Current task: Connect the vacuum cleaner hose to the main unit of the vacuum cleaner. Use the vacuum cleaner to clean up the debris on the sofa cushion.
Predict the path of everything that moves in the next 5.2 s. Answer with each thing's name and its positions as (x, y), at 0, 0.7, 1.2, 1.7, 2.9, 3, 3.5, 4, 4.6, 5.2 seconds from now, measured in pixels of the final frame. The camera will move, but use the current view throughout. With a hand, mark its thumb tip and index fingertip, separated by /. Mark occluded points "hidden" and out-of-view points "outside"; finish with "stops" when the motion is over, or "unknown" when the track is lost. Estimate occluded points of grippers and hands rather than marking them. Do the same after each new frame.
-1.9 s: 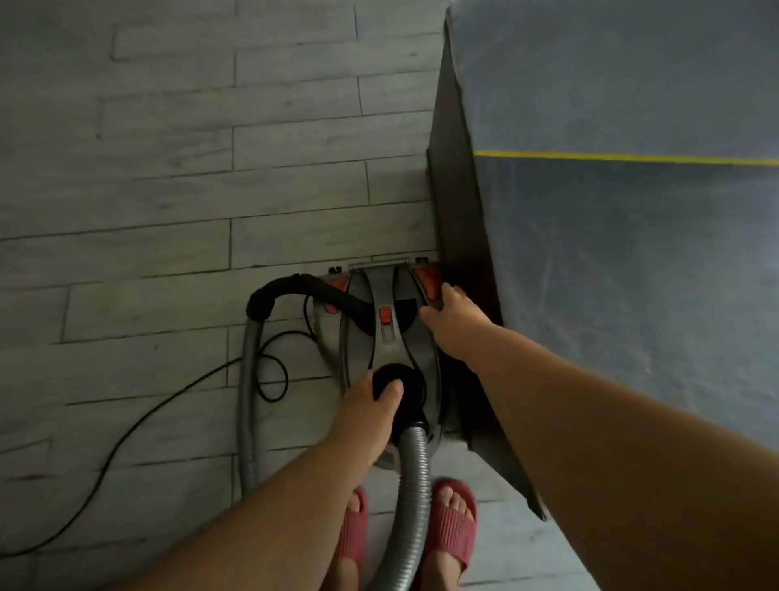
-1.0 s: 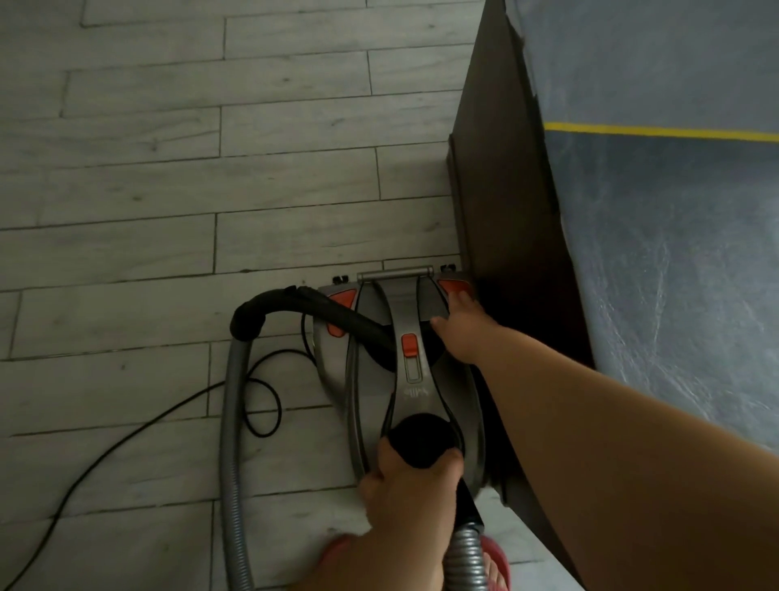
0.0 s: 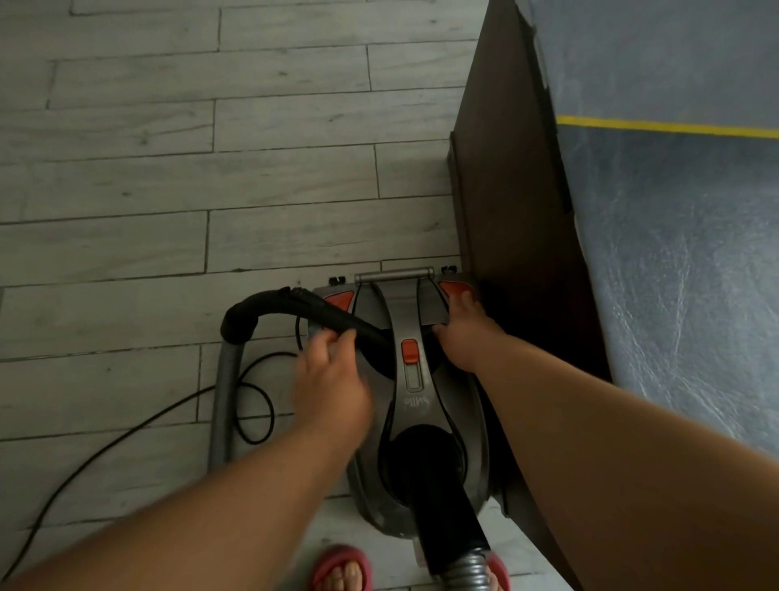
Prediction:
grey ribbed vacuum hose with black handle: (237, 327) (240, 324) (227, 325) (317, 276) hidden hidden hidden hidden hidden hidden
left hand: (355, 366)/(343, 318) (340, 345)/(366, 300) (321, 334)/(346, 308) (298, 296)/(294, 269) unknown
right hand: (436, 325)/(456, 289) (451, 327)/(461, 293) (450, 327)/(456, 298) (428, 324)/(426, 295) unknown

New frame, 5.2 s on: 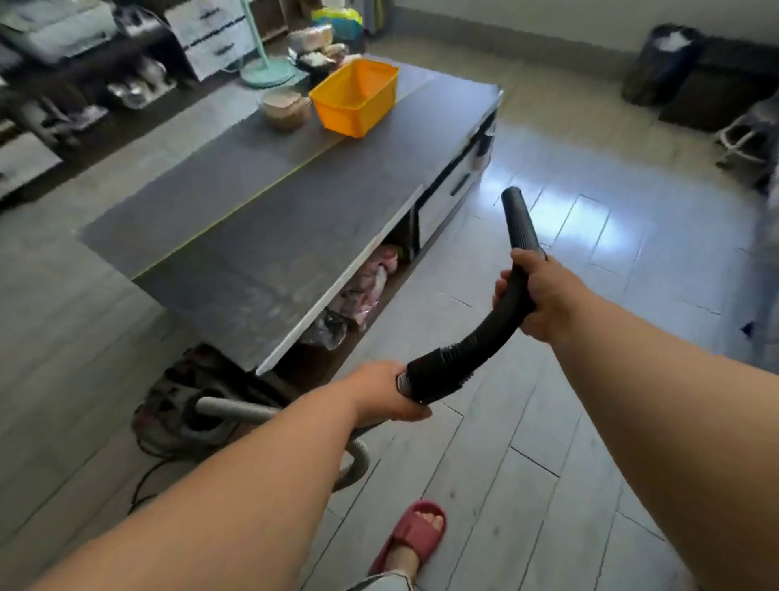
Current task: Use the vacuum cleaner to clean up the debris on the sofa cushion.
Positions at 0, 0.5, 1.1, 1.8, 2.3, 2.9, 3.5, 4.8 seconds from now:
grey ribbed vacuum hose with black handle: (438, 373) (388, 355) (459, 314) outside outside hidden outside outside
left hand: (429, 415)/(423, 396) (387, 389)/(375, 387) (446, 431)/(435, 421) outside outside unknown
right hand: (509, 256)/(509, 259) (401, 274)/(422, 270) (448, 255)/(457, 229) outside unknown

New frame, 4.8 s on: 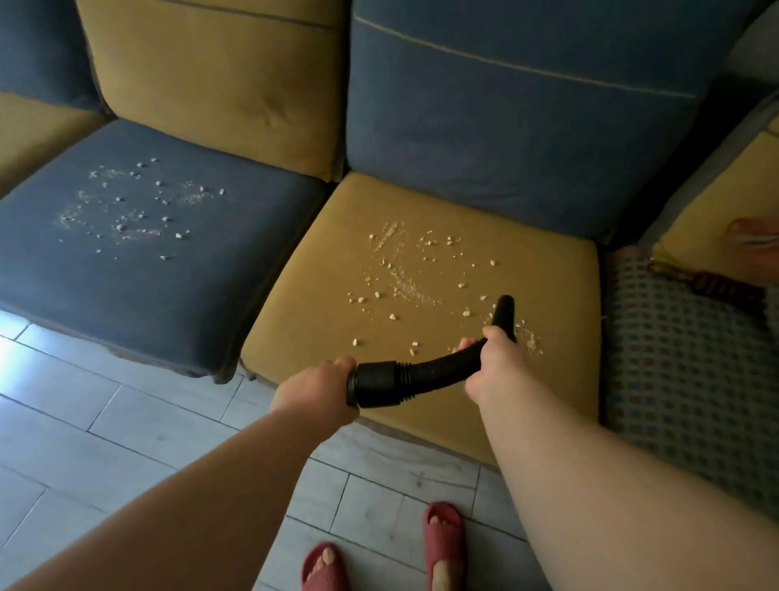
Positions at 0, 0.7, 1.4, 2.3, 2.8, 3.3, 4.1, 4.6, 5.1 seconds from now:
grey ribbed vacuum hose with black handle: (382, 384) (357, 420) (354, 434) (346, 434) (413, 445) (454, 439) (449, 420) (440, 415) (433, 410)
left hand: (350, 404)/(356, 376) (328, 436)/(334, 411) (325, 463)/(329, 436) (316, 461)/(329, 434) (385, 466)/(395, 446) (429, 454)/(438, 437) (424, 439)/(434, 421) (416, 436)/(426, 419) (411, 438)/(424, 421)
right hand: (480, 329)/(490, 331) (451, 371)/(460, 377) (431, 371)/(435, 376) (434, 378)/(441, 377) (498, 393)/(508, 397) (535, 388)/(539, 394) (530, 376)/(544, 378) (522, 369)/(530, 369) (509, 364)/(519, 360)

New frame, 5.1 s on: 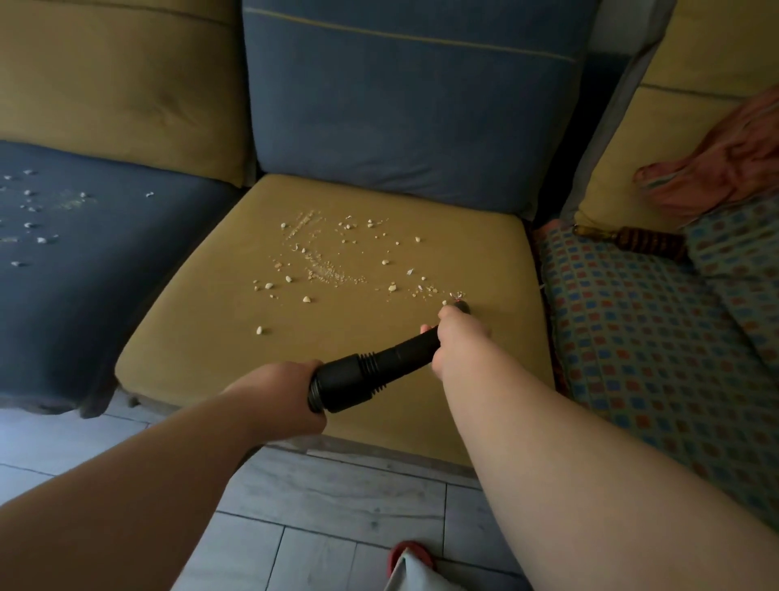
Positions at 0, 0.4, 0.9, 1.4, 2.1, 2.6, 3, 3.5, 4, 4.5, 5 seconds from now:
grey ribbed vacuum hose with black handle: (346, 381) (389, 401) (389, 392) (351, 398) (371, 400) (364, 397) (374, 411) (356, 405) (361, 433) (293, 426) (245, 402)
left hand: (313, 415)/(330, 391) (356, 438)/(370, 417) (359, 431)/(368, 409) (321, 445)/(330, 414) (344, 454)/(348, 430) (338, 479)/(322, 452) (328, 498)/(318, 479) (299, 492)/(295, 466) (292, 531)/(294, 504) (230, 541)/(229, 504) (190, 504)/(186, 473)
right hand: (434, 315)/(448, 316) (461, 331)/(480, 332) (452, 322)/(463, 323) (413, 320)/(426, 320) (409, 345)/(442, 332) (399, 346)/(427, 331) (410, 356)/(436, 343) (386, 348)/(414, 336) (400, 368)/(423, 357) (321, 363)/(349, 347) (274, 343)/(300, 325)

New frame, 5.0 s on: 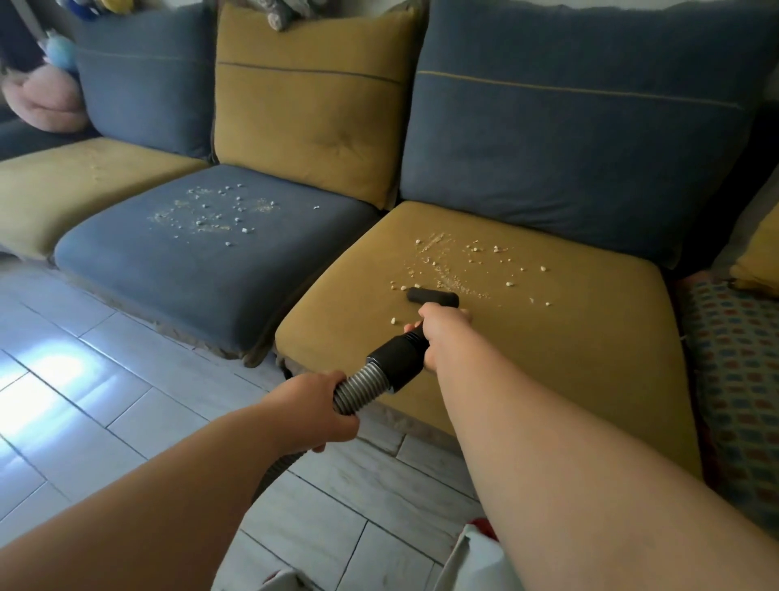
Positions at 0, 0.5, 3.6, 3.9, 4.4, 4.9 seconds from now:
grey ribbed vacuum hose with black handle: (397, 362) (397, 363) (399, 342) (419, 354) (488, 383) (459, 355)
left hand: (353, 425)/(352, 401) (349, 423)/(349, 400) (349, 390)/(352, 371) (367, 404)/(371, 385) (433, 428)/(434, 408) (408, 403)/(410, 385)
right hand: (422, 321)/(442, 314) (420, 314)/(441, 309) (431, 299)/(453, 295) (451, 310)/(473, 308) (525, 349)/(552, 347) (492, 319)/(515, 318)

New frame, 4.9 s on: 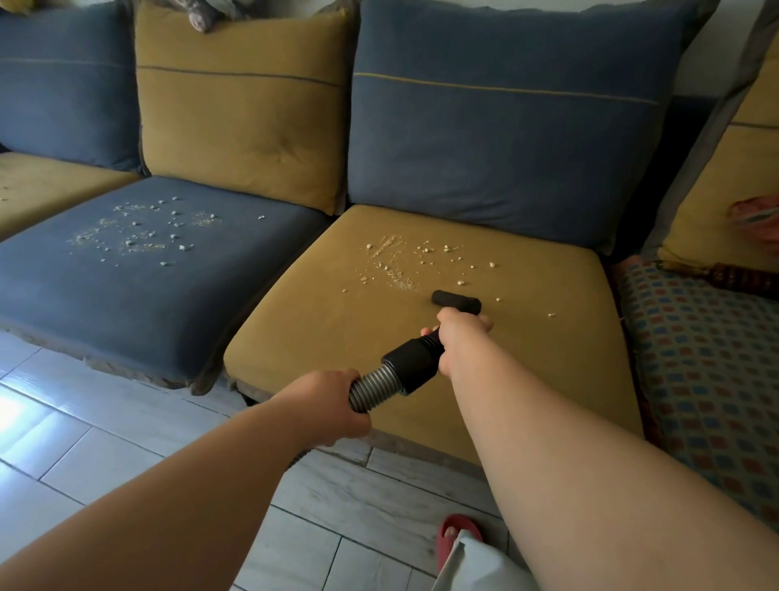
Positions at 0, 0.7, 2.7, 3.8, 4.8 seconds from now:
grey ribbed vacuum hose with black handle: (410, 364) (361, 355) (563, 405) (457, 350) (375, 334)
left hand: (360, 421)/(361, 402) (319, 418)/(317, 398) (505, 452)/(507, 434) (419, 403)/(418, 389) (339, 391)/(336, 372)
right hand: (441, 323)/(464, 320) (390, 312)/(407, 306) (607, 358)/(629, 361) (484, 309)/(507, 308) (402, 296)/(421, 289)

